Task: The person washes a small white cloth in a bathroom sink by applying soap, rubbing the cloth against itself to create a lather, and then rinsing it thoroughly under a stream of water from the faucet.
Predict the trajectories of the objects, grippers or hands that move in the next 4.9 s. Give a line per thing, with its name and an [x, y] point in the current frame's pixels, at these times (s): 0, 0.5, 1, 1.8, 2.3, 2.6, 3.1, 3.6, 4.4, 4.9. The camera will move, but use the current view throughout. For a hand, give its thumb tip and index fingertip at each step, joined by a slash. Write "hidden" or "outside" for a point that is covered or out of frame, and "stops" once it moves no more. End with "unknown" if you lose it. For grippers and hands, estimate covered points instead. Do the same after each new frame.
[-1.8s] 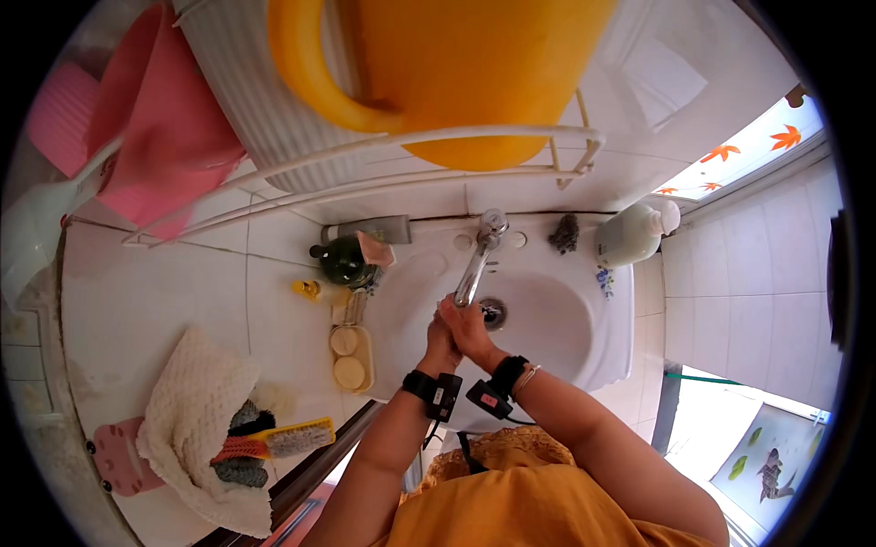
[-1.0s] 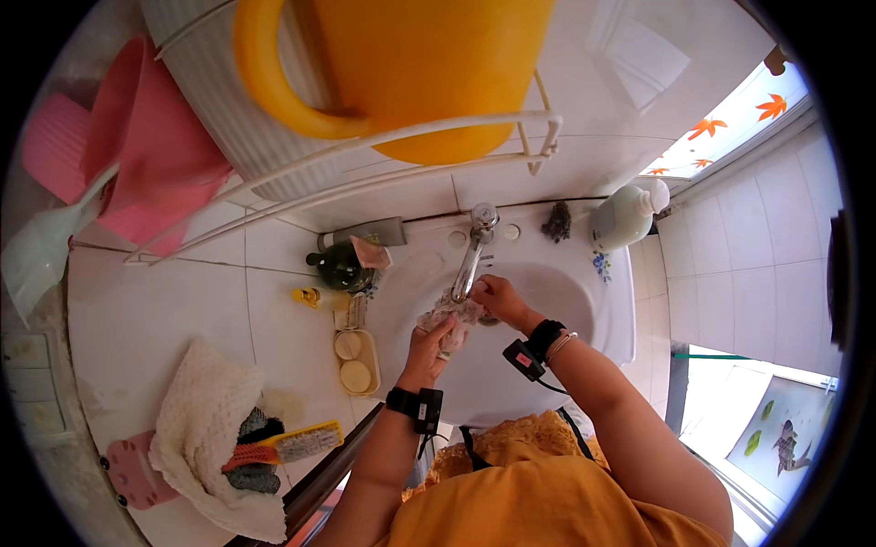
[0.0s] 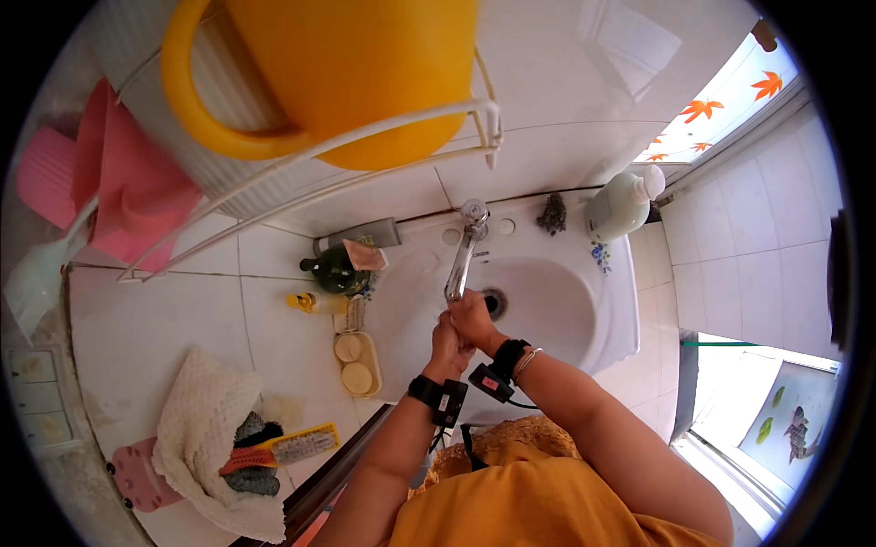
small white cloth: [458, 338] [458, 314] [457, 308] [457, 314] [454, 315] [463, 324] [448, 312] [465, 327] [439, 307] [450, 326]
left hand: [447, 305]/[462, 309] [424, 308]/[429, 303] [424, 315]/[430, 307] [426, 298]/[439, 298] [438, 297]/[452, 301] [449, 301]/[460, 306] [432, 318]/[431, 305] [448, 297]/[462, 297] [423, 295]/[442, 300] [449, 334]/[453, 324]
right hand: [445, 304]/[456, 307] [477, 279]/[468, 282] [490, 278]/[487, 272] [473, 286]/[465, 285] [460, 286]/[461, 299] [450, 294]/[453, 296] [479, 294]/[476, 290] [453, 285]/[453, 286] [442, 304]/[443, 299] [455, 321]/[458, 317]

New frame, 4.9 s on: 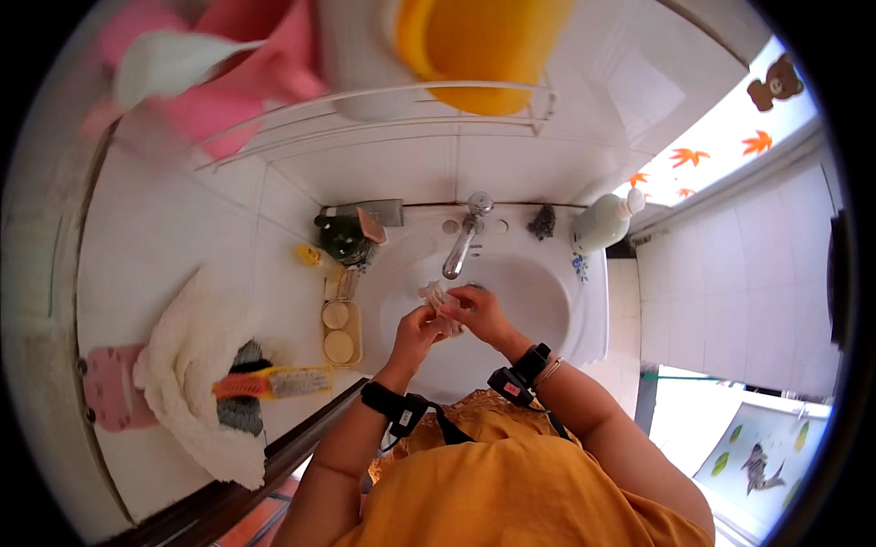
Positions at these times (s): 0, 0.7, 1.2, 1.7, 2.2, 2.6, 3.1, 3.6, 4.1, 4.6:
small white cloth: [442, 306] [485, 303] [478, 289] [419, 290] [484, 273] [457, 320] [463, 307] [456, 314] [442, 309] hidden
left hand: [441, 312]/[445, 305] [433, 277]/[432, 284] [420, 266]/[429, 271] [374, 295]/[383, 297] [437, 274]/[440, 265] [456, 307]/[460, 296] [458, 321]/[462, 314] [446, 293]/[457, 297] [431, 289]/[444, 289] [431, 286]/[439, 292]
right hand: [448, 301]/[450, 300] [535, 280]/[526, 277] [520, 263]/[507, 266] [462, 250]/[453, 245] [522, 246]/[518, 242] [481, 311]/[481, 305] [479, 254]/[471, 261] [451, 275]/[445, 283] [432, 302]/[439, 296] [436, 292]/[437, 289]

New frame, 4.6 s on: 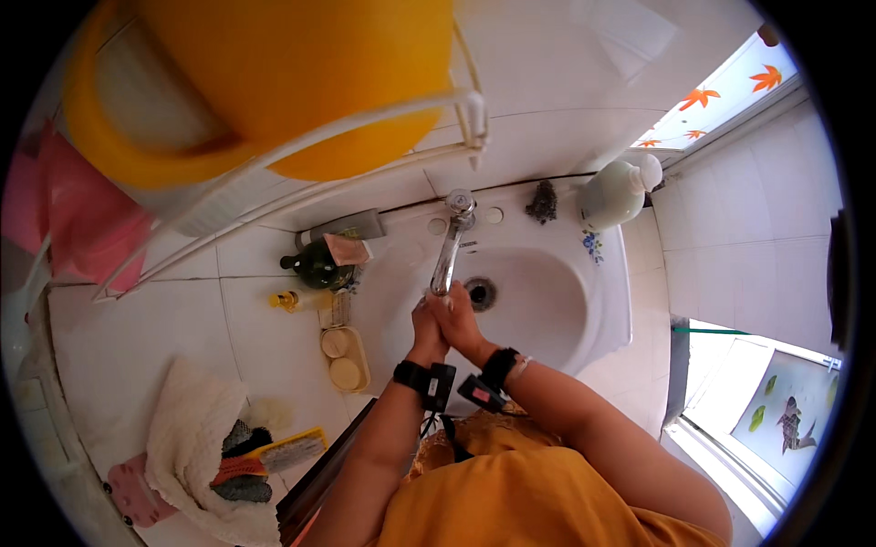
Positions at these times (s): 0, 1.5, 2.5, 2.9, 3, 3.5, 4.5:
small white cloth: hidden [458, 286] [446, 306] [424, 311] [427, 316] [446, 327] [471, 323]
left hand: [431, 289]/[441, 295] [439, 290]/[452, 288] [429, 289]/[445, 297] [403, 292]/[421, 293] [408, 295]/[425, 295] [424, 304]/[440, 304] [468, 302]/[487, 303]
right hand: [436, 296]/[438, 292] [440, 288]/[441, 276] [449, 264]/[444, 273] [473, 243]/[469, 224] [479, 218]/[472, 189] [463, 227]/[464, 197] [502, 338]/[493, 314]

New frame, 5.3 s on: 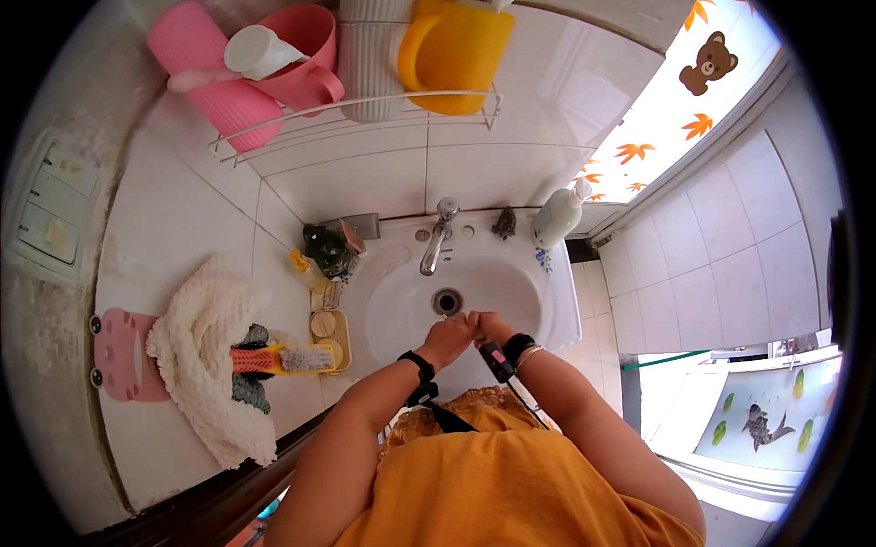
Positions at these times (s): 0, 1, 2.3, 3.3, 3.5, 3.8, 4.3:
small white cloth: hidden [472, 322] [463, 317] [433, 306] [432, 301] [423, 312] [414, 309]
chrome faucet handle: [448, 208] [448, 208] [448, 208] [442, 216] [440, 217] stops
left hand: [469, 332]/[466, 315] [489, 322]/[485, 329] [420, 304]/[432, 311] [423, 306]/[427, 278] [419, 302]/[425, 277] [406, 294]/[419, 288] [403, 295]/[413, 296]
right hand: [465, 323]/[467, 321] [461, 280]/[458, 282] [490, 312]/[486, 305] [442, 220]/[448, 206] [450, 221]/[449, 198] [441, 280]/[437, 284] [415, 304]/[416, 299]

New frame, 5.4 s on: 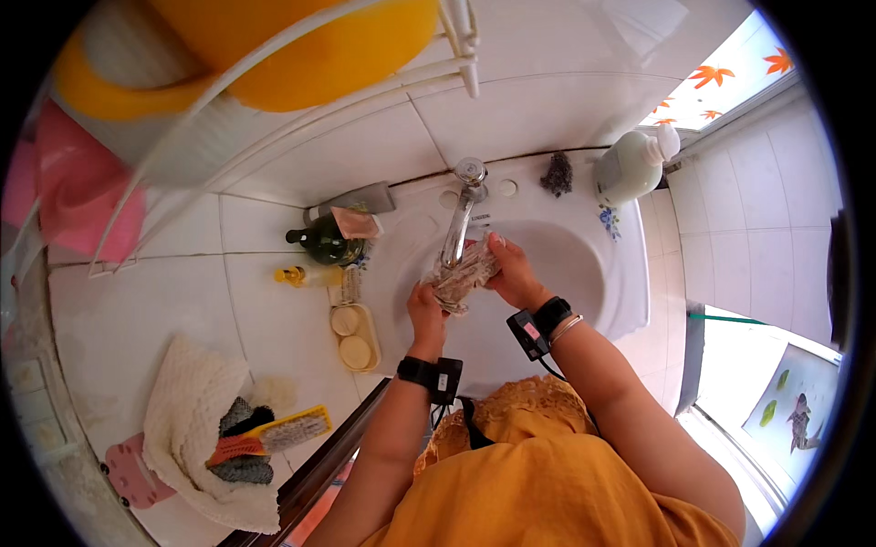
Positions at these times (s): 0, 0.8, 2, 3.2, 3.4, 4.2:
small white cloth: [463, 275] [472, 289] [451, 288] [456, 297] [457, 295] [459, 289]
left hand: [429, 281]/[437, 274] [444, 270]/[459, 264] [424, 272]/[433, 276] [438, 279]/[451, 273] [437, 267]/[452, 265] [448, 278]/[450, 264]
right hand: [491, 233]/[476, 239] [459, 258]/[461, 261] [454, 282]/[463, 268] [458, 282]/[462, 258] [447, 286]/[449, 278] [461, 262]/[461, 253]

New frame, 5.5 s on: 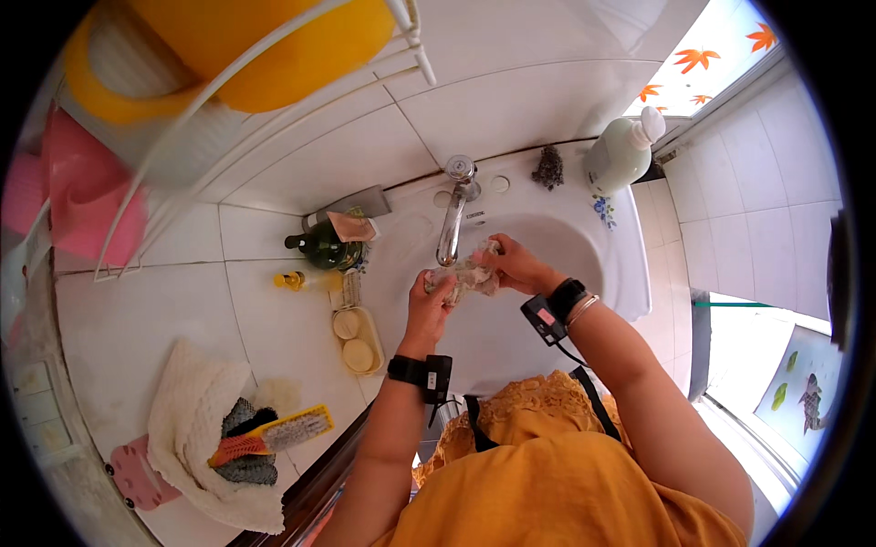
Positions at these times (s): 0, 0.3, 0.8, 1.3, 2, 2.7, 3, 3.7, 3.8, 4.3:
small white cloth: [465, 276] [467, 261] [427, 291] [488, 248] [471, 269] [425, 296] [443, 268] [469, 285] [474, 284] [458, 286]
left hand: [450, 273]/[447, 271] [434, 270]/[428, 255] [398, 292]/[392, 283] [446, 264]/[443, 251] [418, 308]/[433, 289] [386, 337]/[384, 293] [407, 303]/[398, 261] [466, 288]/[468, 264] [462, 290]/[456, 263] [439, 293]/[446, 283]
right hand: [481, 248]/[483, 245] [490, 240]/[497, 228] [455, 269]/[450, 246] [518, 232]/[516, 212] [509, 232]/[507, 220] [467, 272]/[450, 249] [490, 233]/[478, 210] [497, 296]/[489, 276] [505, 267]/[503, 255] [463, 246]/[459, 247]

